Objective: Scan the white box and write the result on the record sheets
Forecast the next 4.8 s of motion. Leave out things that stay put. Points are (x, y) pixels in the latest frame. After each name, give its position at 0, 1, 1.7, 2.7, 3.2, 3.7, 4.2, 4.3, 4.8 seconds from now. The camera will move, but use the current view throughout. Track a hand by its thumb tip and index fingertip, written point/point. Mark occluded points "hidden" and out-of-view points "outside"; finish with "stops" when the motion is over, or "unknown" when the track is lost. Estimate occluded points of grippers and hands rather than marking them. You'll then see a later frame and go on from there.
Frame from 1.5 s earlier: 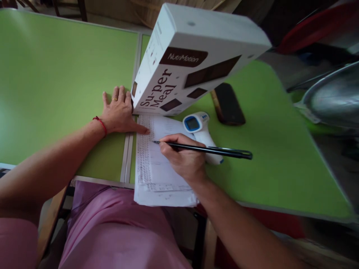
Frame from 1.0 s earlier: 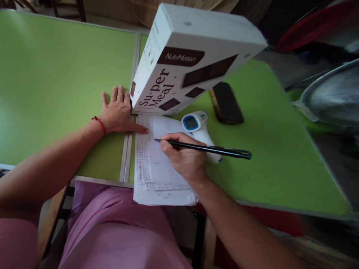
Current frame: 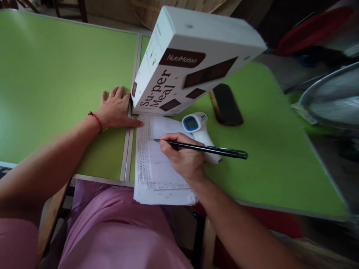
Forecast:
white Super Meal box: (185, 66) (185, 66) (185, 66) (166, 158) (163, 146) (169, 138) stops
white and blue infrared thermometer: (199, 131) (199, 131) (196, 124) (196, 142) (269, 259) (205, 231) (204, 228) stops
black pen: (201, 148) (200, 151) (172, 147) stops
left hand: (141, 126)/(132, 95) (141, 126)/(131, 95) (146, 114)/(135, 71) (149, 198)/(130, 153) (150, 183)/(134, 146) (151, 180)/(138, 148) (153, 180)/(139, 151) stops
right hand: (162, 140)/(160, 141) (166, 138)/(160, 138) (189, 130)/(193, 116) (190, 139)/(189, 140) outside/(209, 204) (197, 243)/(171, 200) (195, 234)/(171, 203) (196, 234)/(172, 204) (191, 234)/(171, 205)

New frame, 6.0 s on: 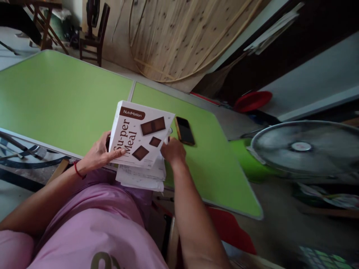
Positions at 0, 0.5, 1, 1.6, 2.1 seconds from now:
white Super Meal box: (139, 135) (144, 116) (147, 101) (146, 104) (146, 104)
white and blue infrared thermometer: (167, 140) (161, 135) (162, 134) stops
right hand: (159, 140)/(162, 144) (157, 138)/(163, 142) (158, 138)/(164, 141) (157, 138)/(163, 142) (151, 141)/(154, 137)

